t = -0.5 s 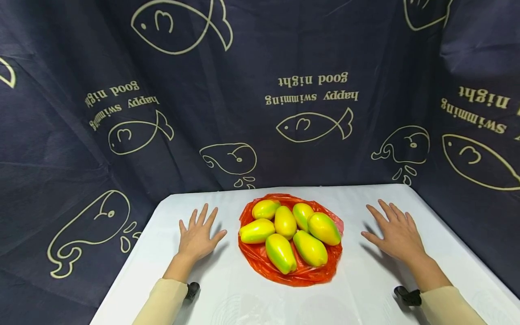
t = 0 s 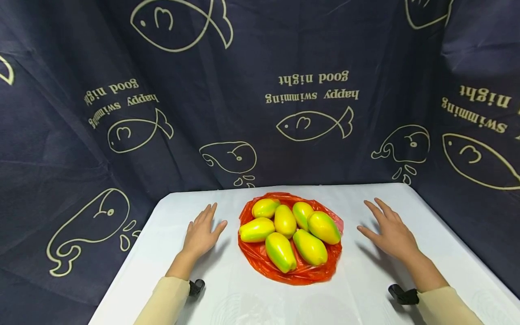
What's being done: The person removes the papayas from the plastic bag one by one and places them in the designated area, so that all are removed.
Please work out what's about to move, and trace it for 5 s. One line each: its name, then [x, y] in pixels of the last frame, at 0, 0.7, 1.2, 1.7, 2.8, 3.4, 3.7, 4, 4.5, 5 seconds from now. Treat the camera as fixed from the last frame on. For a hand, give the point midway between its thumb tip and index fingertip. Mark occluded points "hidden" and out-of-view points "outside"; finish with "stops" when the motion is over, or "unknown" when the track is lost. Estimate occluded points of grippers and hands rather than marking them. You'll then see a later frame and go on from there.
yellow-green papaya: [324, 228] [324, 228] [324, 228] [324, 228] [324, 226] [327, 225] [334, 222] [339, 218] [350, 214] [360, 212]
left hand: [221, 213] [225, 205] [230, 204] [236, 206] [246, 214] stops
right hand: [364, 216] [352, 213] [340, 213] [331, 214] [323, 223] [327, 221] [333, 216] [340, 211] [352, 206] [361, 203]

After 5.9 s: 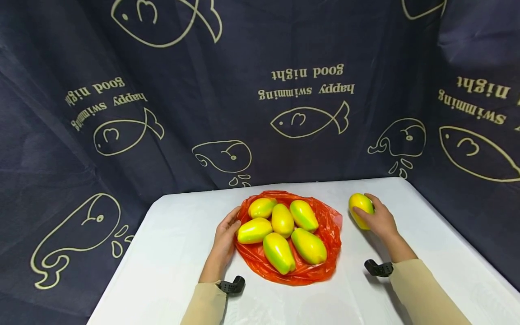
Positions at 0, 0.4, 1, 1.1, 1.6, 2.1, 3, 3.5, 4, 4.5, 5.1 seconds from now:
right hand: [363, 202] [363, 203] [365, 201] [366, 200] [360, 195] [331, 191] [272, 205] [256, 217] [249, 227] [247, 232] [247, 233]

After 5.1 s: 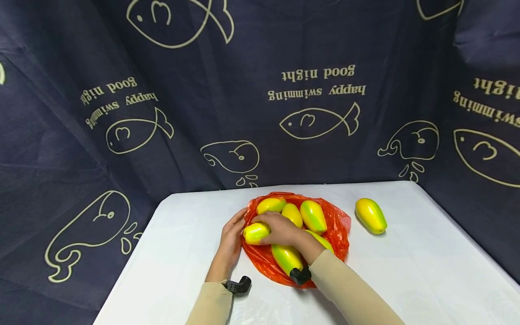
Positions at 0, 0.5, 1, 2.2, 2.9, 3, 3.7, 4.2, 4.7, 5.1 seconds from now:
yellow-green papaya: [260, 233] [263, 221] [286, 205] [350, 199] [384, 200] [388, 201] [397, 209] [394, 213] stops
right hand: [255, 234] [259, 219] [285, 200] [353, 191] [388, 191] [393, 193] [403, 201] [401, 206] stops

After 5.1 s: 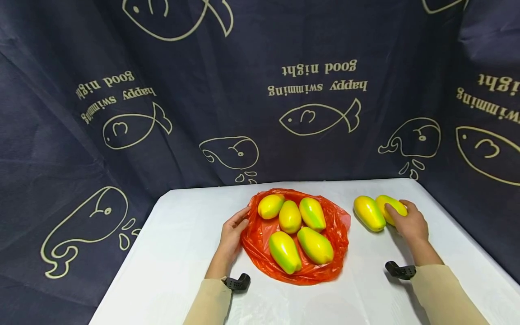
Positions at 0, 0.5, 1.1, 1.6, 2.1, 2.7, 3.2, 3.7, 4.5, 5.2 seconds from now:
right hand: [402, 205] [404, 205] [406, 206] [405, 202] [396, 198] [368, 197] [350, 204] [330, 218] [314, 235] [312, 241]

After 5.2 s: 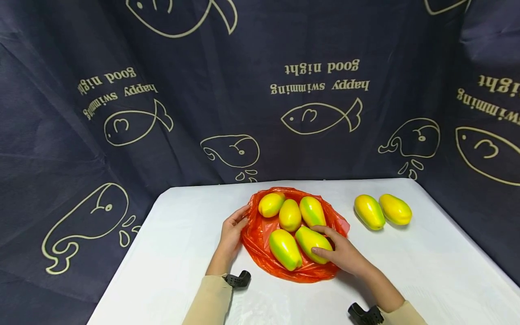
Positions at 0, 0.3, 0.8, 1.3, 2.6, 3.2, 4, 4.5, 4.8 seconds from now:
yellow-green papaya: [314, 245] [314, 244] [315, 243] [323, 237] [359, 228] [382, 230] [405, 233] [408, 237] [409, 239]
right hand: [313, 239] [312, 239] [313, 237] [323, 231] [361, 222] [385, 223] [408, 225] [415, 227] [416, 229]

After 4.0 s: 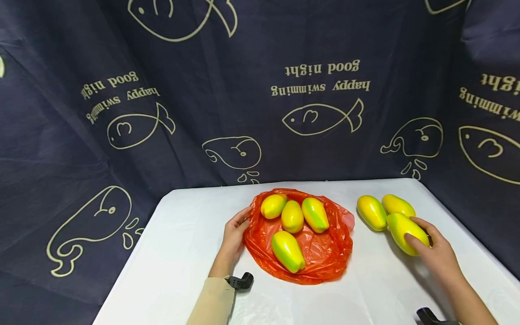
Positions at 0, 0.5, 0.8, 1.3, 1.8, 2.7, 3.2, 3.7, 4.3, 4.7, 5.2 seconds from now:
right hand: [412, 226] [418, 227] [420, 230] [421, 230] [423, 230] [420, 222] [404, 214] [376, 217] [349, 225] [329, 233] [314, 241]

